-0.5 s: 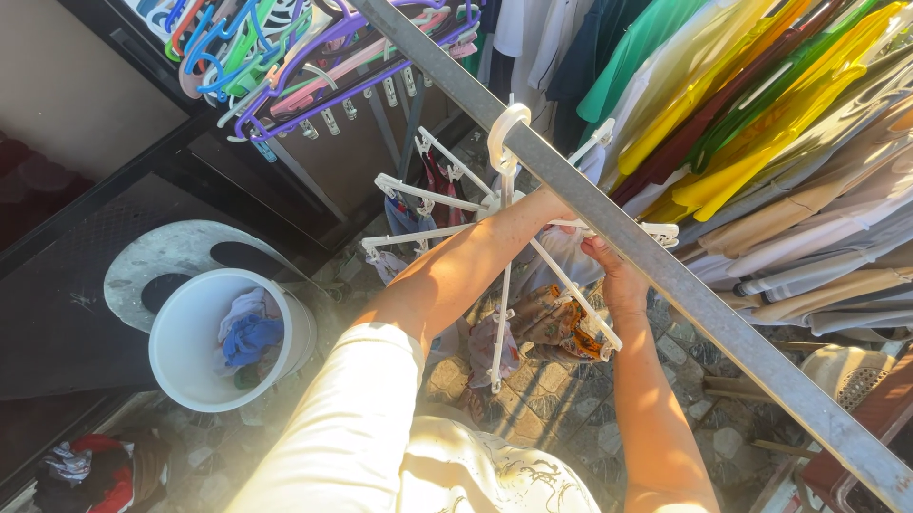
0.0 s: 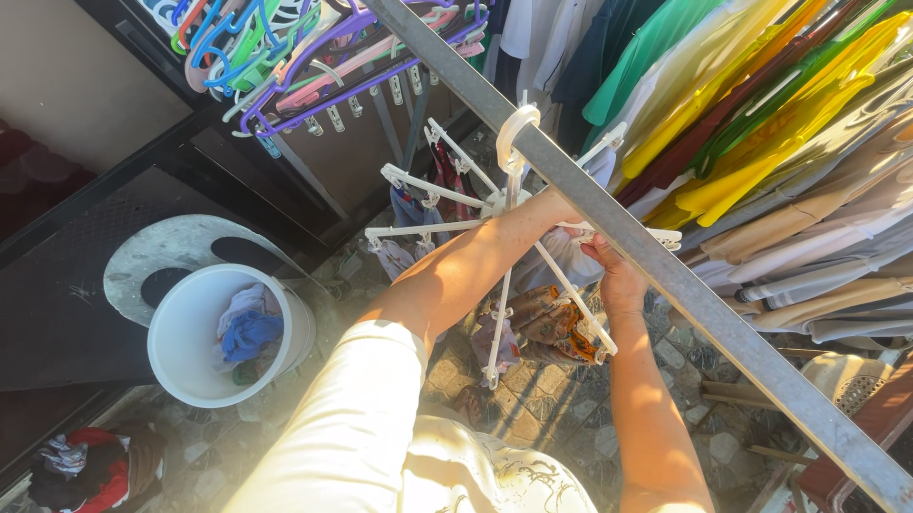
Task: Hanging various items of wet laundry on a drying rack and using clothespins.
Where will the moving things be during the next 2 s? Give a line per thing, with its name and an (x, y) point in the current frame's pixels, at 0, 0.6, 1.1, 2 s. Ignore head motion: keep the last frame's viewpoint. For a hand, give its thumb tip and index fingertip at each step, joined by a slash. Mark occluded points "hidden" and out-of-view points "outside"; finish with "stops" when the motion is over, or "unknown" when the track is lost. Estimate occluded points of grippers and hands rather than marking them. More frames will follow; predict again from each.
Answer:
white round clip hanger: (505, 209) (488, 235) (386, 303) hidden
pale white-grey garment: (569, 258) (588, 304) (588, 304) hidden
blue cloth: (250, 336) (250, 336) (250, 336) (243, 381)
left hand: (597, 207)/(595, 205) (565, 237)/(579, 227) (148, 356)/(159, 321) (240, 394)/(219, 382)
right hand: (601, 233)/(610, 221) (600, 317)/(627, 288) (238, 376)/(238, 347) (248, 432)/(234, 409)

